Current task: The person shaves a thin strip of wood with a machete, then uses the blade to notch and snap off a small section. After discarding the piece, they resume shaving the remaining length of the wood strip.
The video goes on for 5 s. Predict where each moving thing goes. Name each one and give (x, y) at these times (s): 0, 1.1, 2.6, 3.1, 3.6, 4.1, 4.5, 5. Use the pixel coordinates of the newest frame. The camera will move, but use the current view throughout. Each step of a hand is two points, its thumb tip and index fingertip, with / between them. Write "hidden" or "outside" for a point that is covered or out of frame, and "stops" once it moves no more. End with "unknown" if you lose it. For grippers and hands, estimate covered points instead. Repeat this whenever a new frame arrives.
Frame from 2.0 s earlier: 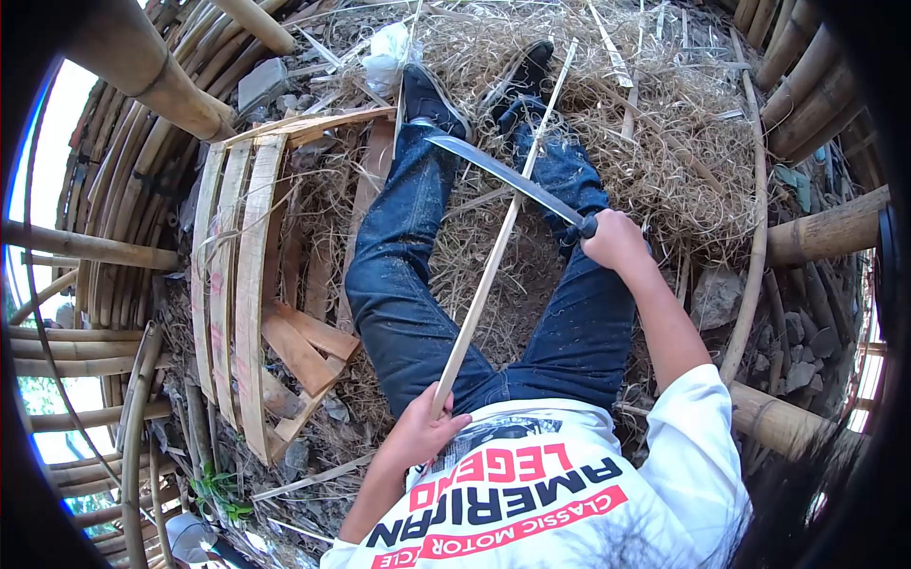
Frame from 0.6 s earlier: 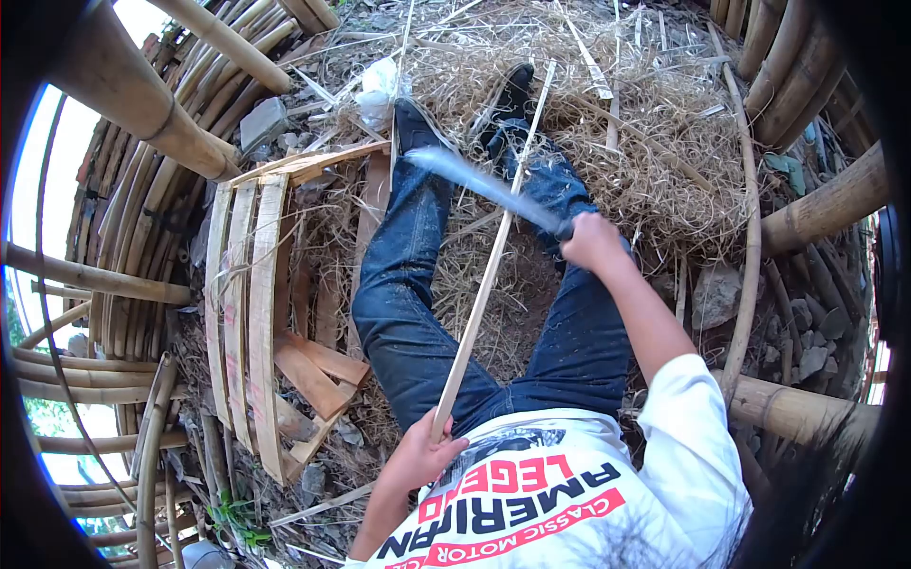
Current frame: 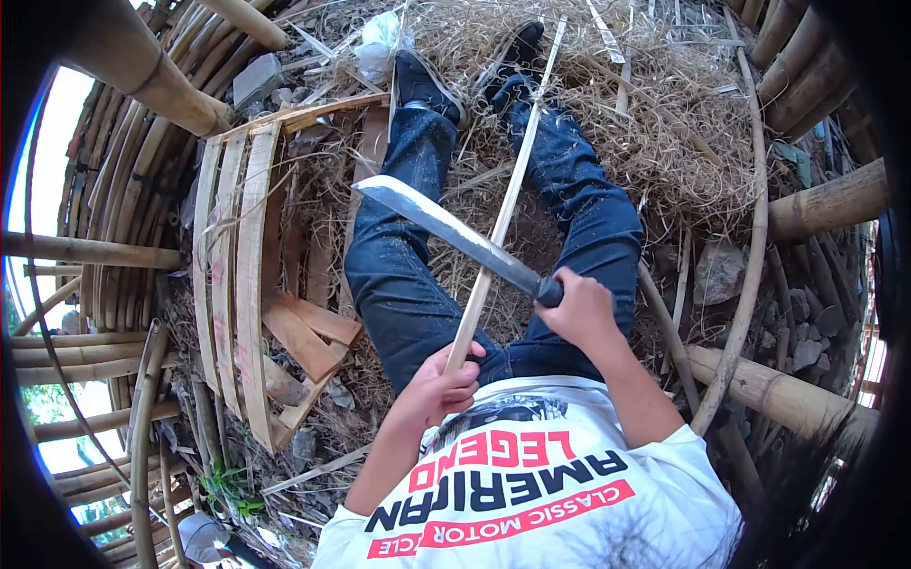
machete with black handle: (463, 238) (421, 327) (430, 309) (426, 314) (463, 268) (467, 248) (444, 277) (458, 237)
long thin wood strip: (510, 199) (506, 202) (497, 216) (501, 218) (491, 226) (490, 219) (498, 223) (497, 222)
left hand: (476, 368)/(477, 356) (451, 367)/(446, 365) (453, 358)/(450, 357) (456, 356)/(452, 359) (450, 359)/(445, 362) (445, 353)/(440, 358) (454, 356)/(448, 358) (453, 362)/(449, 366)
right hand: (543, 297)/(557, 286) (504, 364)/(531, 338) (512, 352)/(536, 332) (510, 345)/(541, 330) (539, 321)/(564, 308) (542, 301)/(574, 297) (530, 308)/(565, 302) (539, 273)/(578, 267)

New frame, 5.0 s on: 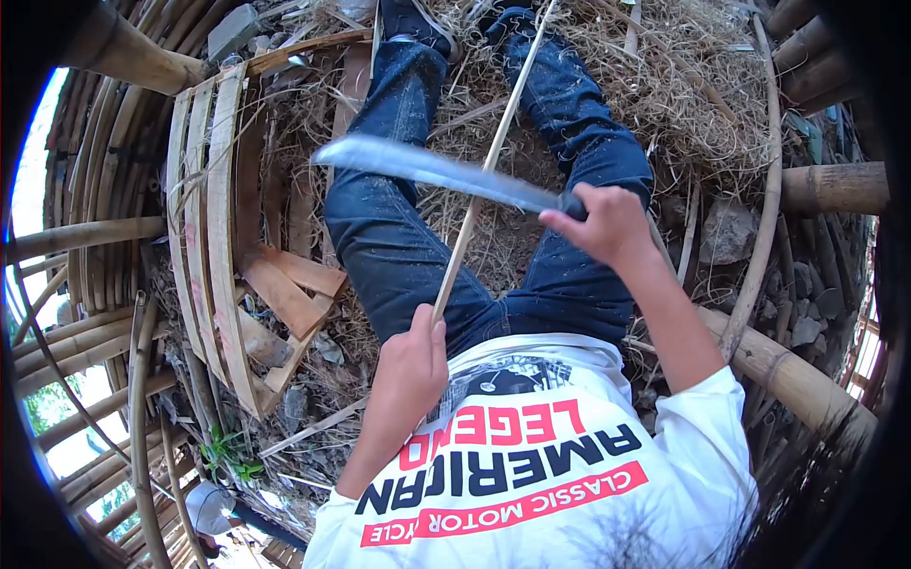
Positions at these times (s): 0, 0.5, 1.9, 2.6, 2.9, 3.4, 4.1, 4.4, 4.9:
machete with black handle: (447, 174) (433, 203) (385, 237) (397, 199) (451, 103) (386, 208) (408, 164) (361, 280) (463, 185)
long thin wood strip: (492, 156) (495, 153) (487, 142) (490, 134) (476, 143) (479, 148) (476, 131) (473, 150) (494, 155)
left hand: (442, 319)/(437, 322) (441, 321)/(434, 325) (428, 321)/(426, 331) (424, 327)/(425, 338) (399, 342)/(406, 358) (409, 342)/(414, 357) (398, 335)/(400, 351) (398, 340)/(402, 366) (458, 350)/(430, 346)
right hand: (540, 216)/(584, 212) (531, 225)/(578, 213) (481, 257)/(531, 240) (489, 235)/(535, 226) (525, 156)/(562, 168) (477, 230)/(523, 204) (505, 234)/(518, 226) (474, 299)/(480, 276) (499, 264)/(527, 254)

